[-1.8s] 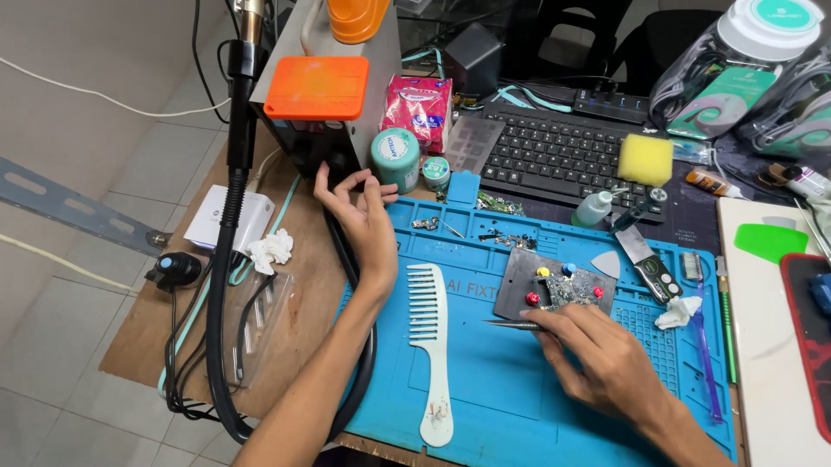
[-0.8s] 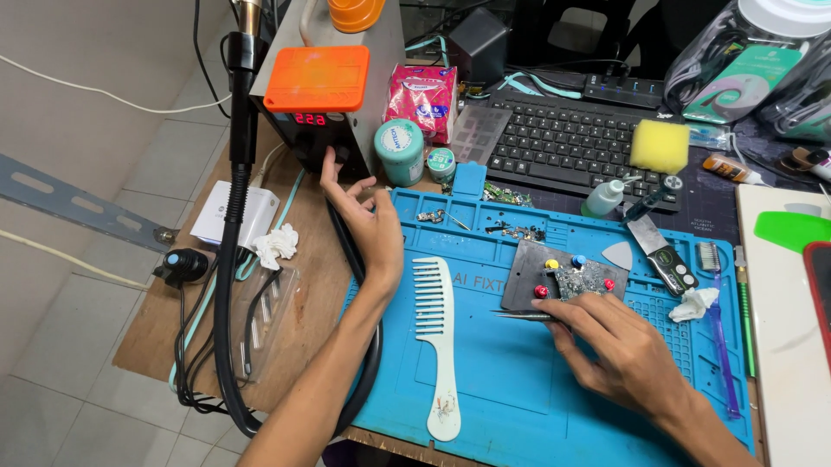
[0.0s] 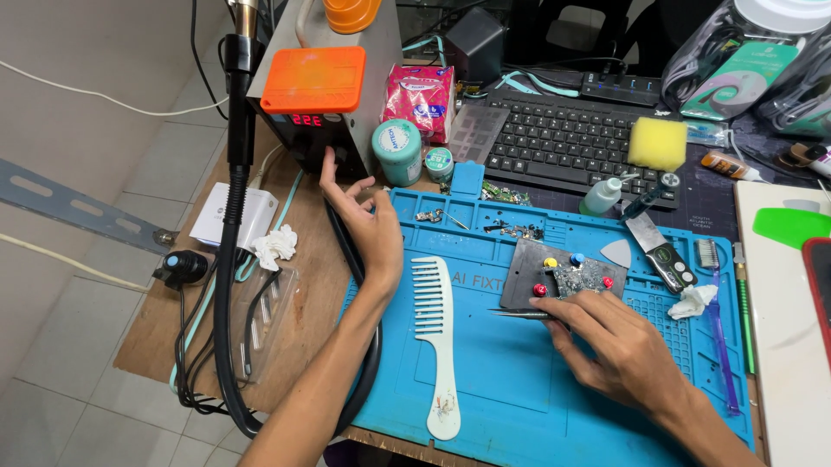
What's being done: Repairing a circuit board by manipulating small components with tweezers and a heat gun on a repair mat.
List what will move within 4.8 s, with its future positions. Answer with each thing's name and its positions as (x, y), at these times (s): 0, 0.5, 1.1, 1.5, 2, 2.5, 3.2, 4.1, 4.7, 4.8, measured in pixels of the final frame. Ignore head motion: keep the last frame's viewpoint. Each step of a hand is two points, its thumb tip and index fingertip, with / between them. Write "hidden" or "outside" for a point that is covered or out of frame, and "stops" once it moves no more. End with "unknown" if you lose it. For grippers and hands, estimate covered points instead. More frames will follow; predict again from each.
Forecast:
black hot air gun with hose: (240, 90) (240, 90) (240, 90) (240, 90) (240, 90) (240, 90) (240, 90) (224, 63) (499, 162) (509, 179)
metal tweezers: (532, 313) (533, 313) (532, 314) (532, 314) (532, 312) (538, 310) (543, 309) (658, 231) (695, 237) (713, 231)
left hand: (378, 195)/(332, 152) (378, 194)/(336, 153) (379, 195)/(336, 154) (380, 196)/(336, 154) (380, 196)/(332, 153) (360, 189)/(326, 149) (223, 148)/(257, 145) (163, 159)/(219, 111) (376, 167)/(441, 132) (420, 164)/(474, 141)
right hand: (550, 326)/(538, 303) (549, 325)/(538, 302) (549, 328)/(536, 302) (548, 327)/(536, 302) (547, 327)/(535, 302) (550, 326)/(536, 298) (552, 326)/(539, 300) (663, 251)/(653, 234) (691, 251)/(693, 228) (718, 245)/(718, 228)

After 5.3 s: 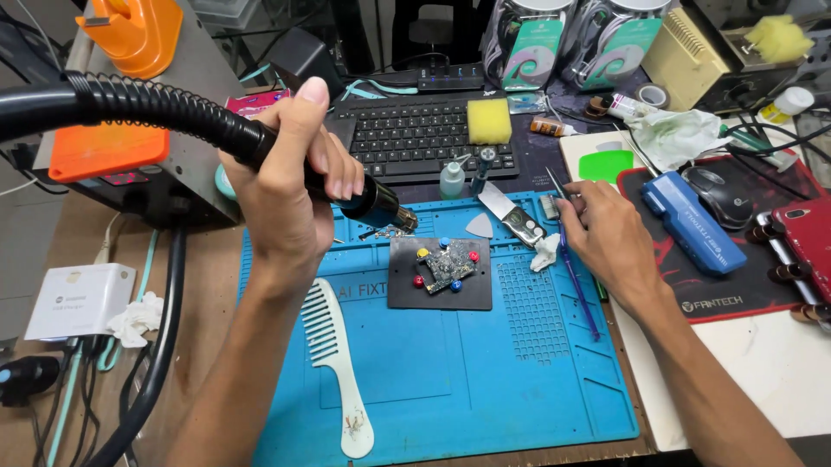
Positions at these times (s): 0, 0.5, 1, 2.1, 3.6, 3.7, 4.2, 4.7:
black hot air gun with hose: (327, 182) (328, 188) (381, 214) (362, 169) (362, 214) (360, 213) (375, 219) (379, 218)
metal tweezers: (562, 193) (567, 201) (568, 214) stops
small amber flux bottle: (549, 127) (549, 127) (549, 127) (557, 136) (492, 241) (488, 240) (485, 256) (482, 255)
left hand: (321, 89)/(319, 173) (330, 98)/(312, 177) (398, 149)/(375, 220) (347, 172)/(312, 219) (390, 142)/(362, 218) (396, 144)/(367, 216) (414, 154)/(379, 221) (419, 159)/(384, 225)
right hand: (560, 204)/(567, 191) (561, 208)/(570, 194) (561, 160)/(572, 147) (561, 147)/(563, 122) (489, 253)/(486, 230) (485, 250)/(478, 230) (483, 263)/(481, 250) (479, 265)/(475, 251)

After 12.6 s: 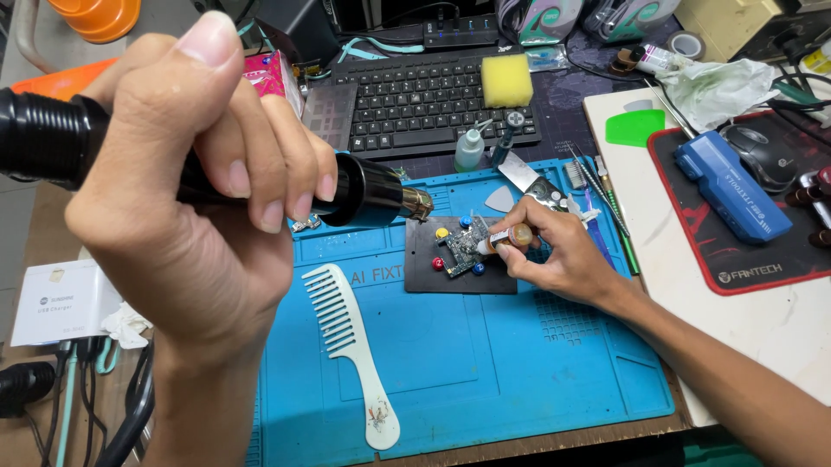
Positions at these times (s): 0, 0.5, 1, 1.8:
black hot air gun with hose: hidden hidden (307, 186) (404, 212)
small amber flux bottle: (510, 237) (512, 235) (561, 169) (481, 193)
right hand: (501, 250)/(496, 234) (502, 247)/(498, 233) (552, 187)/(570, 150) (486, 206)/(478, 168)

